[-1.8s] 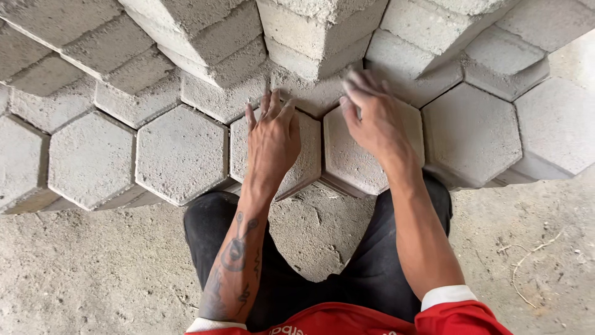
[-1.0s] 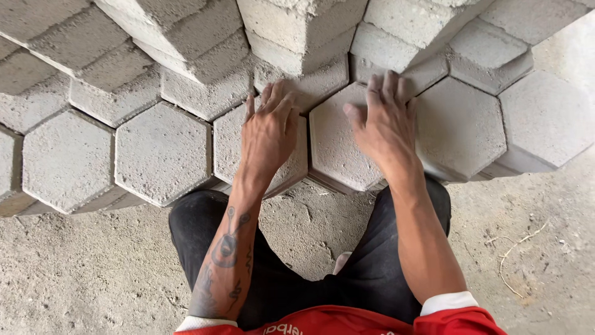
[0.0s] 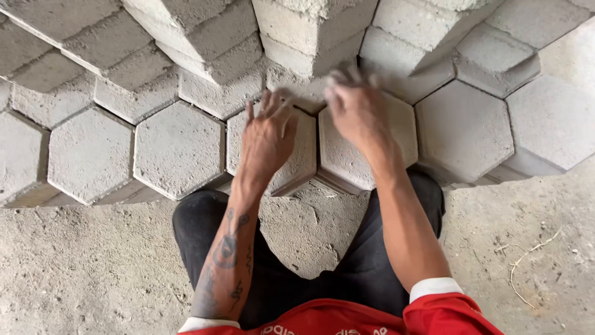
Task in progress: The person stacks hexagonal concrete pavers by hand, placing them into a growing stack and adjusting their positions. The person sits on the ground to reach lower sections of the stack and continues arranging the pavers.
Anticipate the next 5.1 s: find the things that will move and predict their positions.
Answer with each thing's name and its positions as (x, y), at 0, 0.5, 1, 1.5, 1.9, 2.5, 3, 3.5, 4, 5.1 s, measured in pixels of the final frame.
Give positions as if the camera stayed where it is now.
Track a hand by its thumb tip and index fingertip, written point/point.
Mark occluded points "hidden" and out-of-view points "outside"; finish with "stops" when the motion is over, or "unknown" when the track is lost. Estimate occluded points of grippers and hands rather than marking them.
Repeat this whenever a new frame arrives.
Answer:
left hand: (296, 116)/(297, 100) (303, 118)/(301, 104) (303, 118)/(301, 104) (304, 116)/(302, 102) (279, 110)/(285, 99) (280, 113)/(285, 98) (279, 118)/(287, 104) (254, 108)/(263, 94) (191, 124)/(198, 111) (185, 110)/(193, 102)
right hand: (329, 96)/(328, 86) (361, 84)/(375, 63) (338, 81)/(346, 56) (312, 98)/(317, 83) (304, 108)/(317, 87) (326, 95)/(324, 80) (314, 126)/(327, 100) (304, 125)/(326, 98) (258, 119)/(290, 97) (208, 74)/(239, 48)

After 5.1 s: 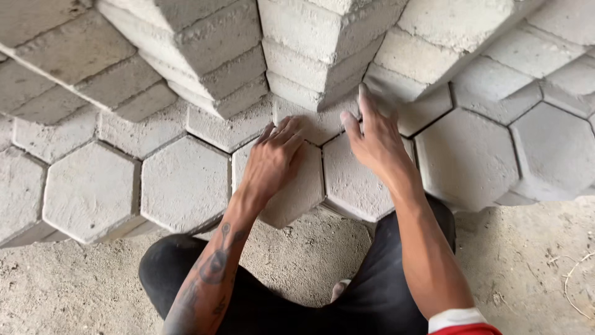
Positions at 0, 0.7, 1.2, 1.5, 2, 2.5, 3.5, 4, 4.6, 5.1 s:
right hand: (343, 111)/(363, 83) (377, 101)/(367, 87) (367, 105)/(360, 83) (366, 110)/(361, 86) (328, 128)/(329, 104) (332, 122)/(344, 97) (355, 112)/(367, 86) (370, 111)/(359, 97) (372, 115)/(361, 101) (369, 128)/(358, 125)

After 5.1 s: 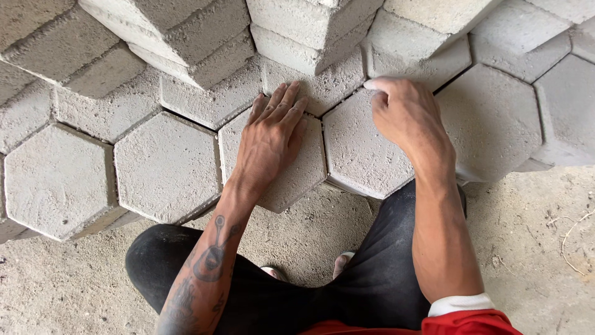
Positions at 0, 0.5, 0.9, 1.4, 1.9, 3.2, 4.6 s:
left hand: (303, 122)/(306, 101) (303, 122)/(305, 102) (289, 120)/(297, 96) (273, 113)/(272, 89) (262, 112)/(267, 89) (245, 117)/(257, 96) (268, 120)/(284, 100)
right hand: (380, 95)/(366, 92) (356, 122)/(341, 112) (325, 105)/(346, 65) (311, 117)/(311, 87) (293, 150)/(303, 90) (308, 113)/(322, 105) (345, 137)/(324, 122)

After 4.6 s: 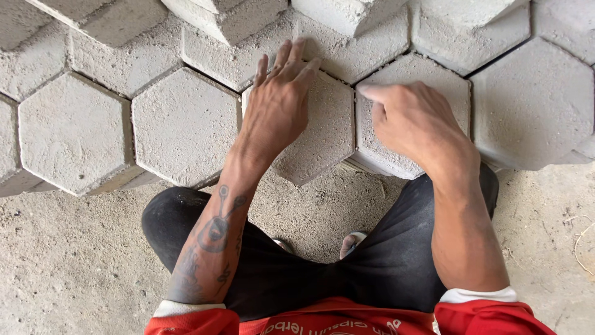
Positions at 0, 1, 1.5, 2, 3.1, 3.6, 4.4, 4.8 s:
left hand: (299, 82)/(317, 61) (311, 89)/(316, 68) (317, 93)/(323, 63) (286, 76)/(289, 51) (285, 92)/(293, 76) (281, 94)/(287, 83) (178, 134)/(187, 98) (204, 99)/(207, 65)
right hand: (384, 106)/(360, 89) (404, 115)/(367, 103) (349, 100)/(344, 73) (321, 89)/(333, 41) (307, 107)/(317, 65) (301, 104)/(315, 63) (261, 73)/(308, 55) (254, 41)/(304, 28)

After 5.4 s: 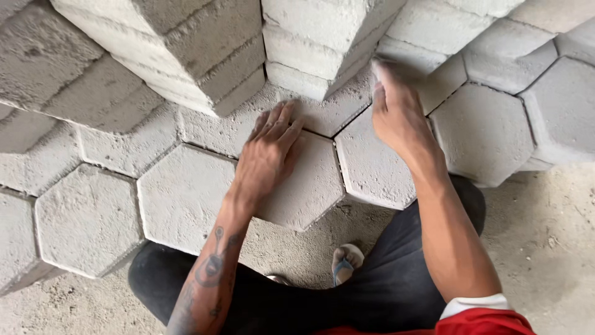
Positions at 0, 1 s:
left hand: (301, 137)/(302, 117) (289, 131)/(291, 107)
right hand: (379, 89)/(375, 60) (326, 128)/(340, 90)

